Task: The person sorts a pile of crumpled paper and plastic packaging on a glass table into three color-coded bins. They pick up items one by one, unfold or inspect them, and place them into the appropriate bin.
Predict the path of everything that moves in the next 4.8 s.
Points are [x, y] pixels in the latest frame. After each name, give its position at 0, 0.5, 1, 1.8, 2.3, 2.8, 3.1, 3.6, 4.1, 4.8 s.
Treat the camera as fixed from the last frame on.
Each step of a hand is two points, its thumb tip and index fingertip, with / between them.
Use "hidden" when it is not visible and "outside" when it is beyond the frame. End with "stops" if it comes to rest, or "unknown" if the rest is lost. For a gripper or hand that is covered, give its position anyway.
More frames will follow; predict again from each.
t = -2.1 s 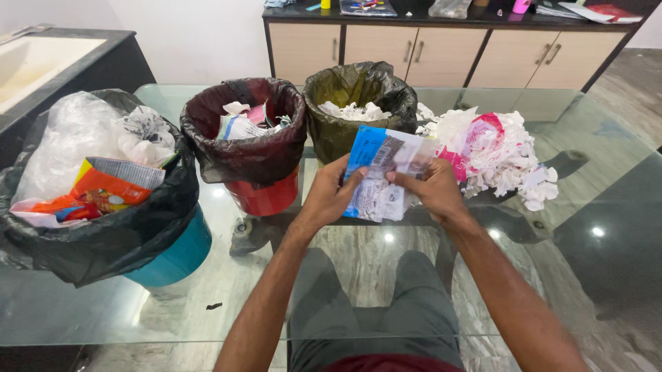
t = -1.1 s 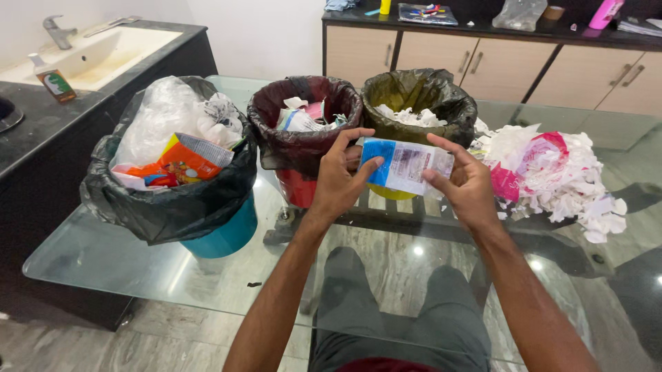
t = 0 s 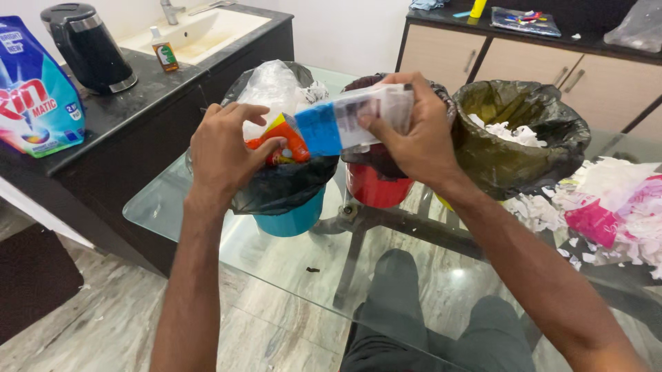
blue and clear plastic wrapper: [354, 120] [299, 142] [290, 148] [300, 149] [322, 172] stops
red bin with black liner: [381, 160] [381, 160] [381, 160] [381, 160] [381, 160] [397, 127] [385, 120] [380, 120] [382, 121] [377, 127]
yellow bin with black liner: [512, 143] [512, 143] [512, 143] [512, 143] [512, 143] [514, 141] [500, 133] [489, 123] [479, 112] [477, 112]
small pink plastic scrap: [594, 222] [594, 222] [594, 222] [594, 222] [594, 222] [594, 222] [594, 222] [594, 222] [594, 222] [527, 162]
left hand: [280, 145]/[266, 114] [272, 137]/[263, 127] [277, 140]/[271, 131] [277, 120]/[273, 120] [440, 163]/[436, 140] [435, 145]/[443, 124] [418, 130]/[427, 115] [441, 137]/[439, 110] [443, 132]/[452, 108] [529, 236]/[498, 200]
right hand: [365, 115]/[377, 94] [301, 141]/[296, 115] [297, 160]/[293, 137] [298, 150]/[299, 124] [497, 162]/[544, 127] [522, 165]/[543, 139] [501, 155]/[522, 129] [495, 151]/[515, 111] [493, 145]/[509, 99] [519, 181]/[521, 166]

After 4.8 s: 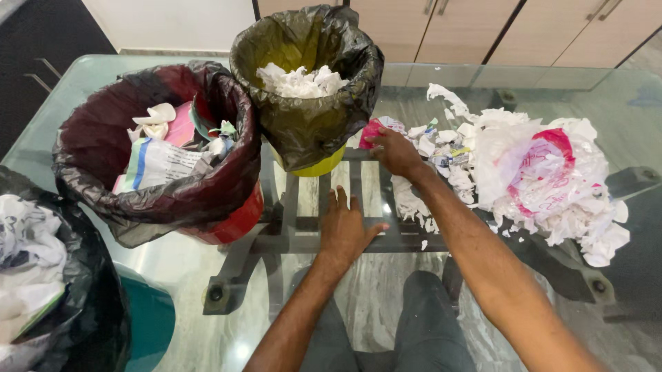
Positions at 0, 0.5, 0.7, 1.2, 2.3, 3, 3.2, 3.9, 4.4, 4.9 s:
small pink plastic scrap: [370, 133] [362, 162] [369, 168] [361, 199] [290, 226] [304, 239] [312, 260] outside hidden hidden
left hand: [388, 228]/[350, 193] [375, 220]/[344, 207] [364, 197]/[337, 177] [359, 205]/[352, 199] [298, 225]/[294, 206] [313, 248]/[306, 219] [311, 256]/[308, 242] outside [20, 367]/outside [319, 322]/[294, 297]
right hand: [372, 154]/[369, 136] [369, 170]/[367, 163] [378, 173]/[380, 165] [371, 199]/[369, 188] [315, 227]/[320, 182] [319, 236]/[349, 181] [330, 245]/[350, 183] [323, 235]/[319, 209] [219, 333]/[203, 296] [362, 243]/[364, 220]

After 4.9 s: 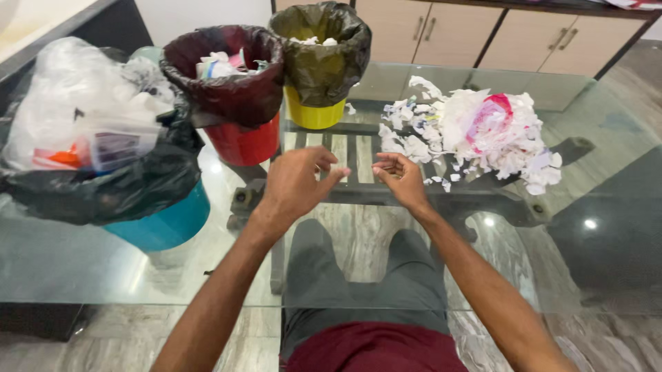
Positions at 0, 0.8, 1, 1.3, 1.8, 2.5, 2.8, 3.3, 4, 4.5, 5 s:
crumpled white paper piece: [416, 150] [416, 150] [428, 156] [426, 156] [397, 167] [394, 172] [394, 167] [397, 168] [396, 162] [391, 163] [390, 169]
left hand: [347, 171]/[331, 162] [378, 170]/[376, 166] [381, 170]/[379, 166] [381, 169]/[379, 164] [396, 180]/[387, 153] [371, 169]/[368, 167] [367, 167]/[365, 167] [395, 179]/[393, 170] [389, 174]/[390, 163] stops
right hand: [375, 170]/[377, 155] [421, 169]/[450, 141] [421, 173]/[447, 147] [430, 166]/[448, 142] [407, 175]/[421, 145] [421, 167]/[436, 148] [432, 164]/[435, 154] [403, 172]/[405, 163] [402, 172]/[398, 161] [397, 175]/[393, 159] [398, 173]/[401, 162]

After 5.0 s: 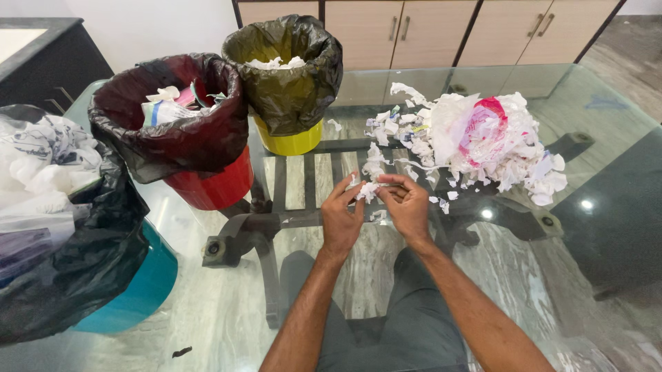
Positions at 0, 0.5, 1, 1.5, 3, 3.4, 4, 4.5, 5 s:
crumpled white paper piece: [367, 191] [364, 186] [371, 185] [324, 60] hidden hidden hidden hidden hidden
small white paper scrap: [380, 217] [380, 217] [380, 217] [380, 217] [380, 217] [344, 196] [357, 200] [373, 192] [388, 177]
left hand: [363, 197]/[363, 180] [363, 197]/[354, 167] [367, 186]/[365, 181] [318, 167]/[318, 163] [321, 171]/[321, 165] [299, 188]/[287, 176] [290, 211]/[293, 210] [325, 206]/[321, 199] [335, 193]/[335, 187]
right hand: [378, 190]/[380, 178] [364, 201]/[362, 182] [373, 192]/[371, 177] [330, 68]/[331, 56] [379, 97]/[384, 86] [365, 208]/[341, 195] [359, 198]/[351, 193] [381, 186]/[368, 181] [386, 182]/[388, 174]

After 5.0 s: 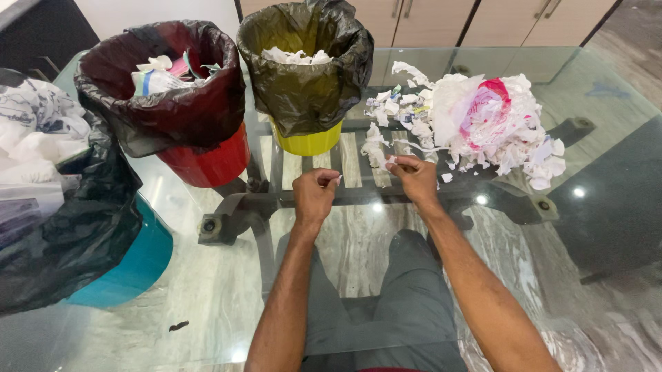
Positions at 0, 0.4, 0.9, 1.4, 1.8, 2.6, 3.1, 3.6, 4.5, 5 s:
small white paper scrap: [391, 162] [363, 172] [358, 172] [360, 170] [356, 174] [358, 76] hidden hidden hidden hidden
bunch of tiny white paper bits: [430, 184] [430, 184] [430, 184] [430, 184] [430, 184] [430, 184] [430, 184] [430, 184] [429, 186] [414, 186]
left hand: [337, 179]/[337, 172] [353, 175]/[351, 165] [353, 175]/[347, 161] [357, 172]/[347, 164] [353, 170]/[353, 166] [332, 157]/[331, 159] [335, 157]/[334, 156] [339, 159]/[337, 158] [368, 160]/[364, 154] [364, 166]/[363, 159]
right hand: [389, 168]/[391, 159] [366, 174]/[365, 166] [364, 177]/[357, 162] [362, 176]/[363, 162] [357, 176]/[357, 166] [364, 83]/[373, 81] [309, 10]/[308, 5] [407, 107]/[410, 100] [435, 182]/[435, 173] [410, 185]/[412, 178]

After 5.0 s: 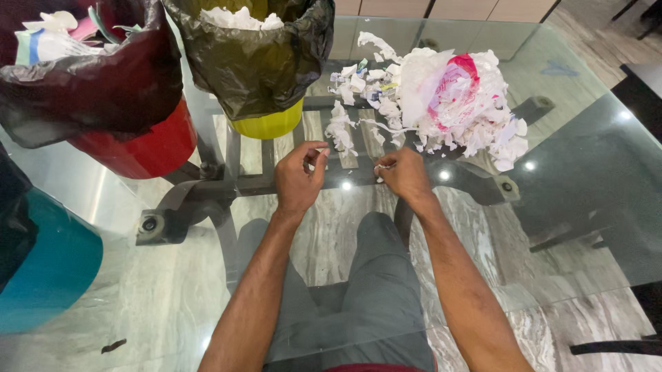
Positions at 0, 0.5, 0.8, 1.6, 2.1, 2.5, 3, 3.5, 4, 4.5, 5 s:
bunch of tiny white paper bits: [381, 172] [373, 162] [372, 166] [361, 163] [342, 28] [258, 1] hidden hidden hidden hidden hidden
torn white paper strip: [340, 129] [340, 129] [340, 129] [340, 129] [340, 129] [340, 129] [340, 129] [340, 129] [344, 131] [345, 145] [338, 147]
right hand: [376, 171]/[378, 163] [374, 165]/[376, 149] [376, 173]/[370, 151] [369, 166]/[360, 162] [348, 33]/[346, 26] outside [366, 48]/[365, 44] [355, 145]/[354, 132] [348, 147]/[349, 141] [359, 147]/[362, 134] [362, 141]/[358, 134]

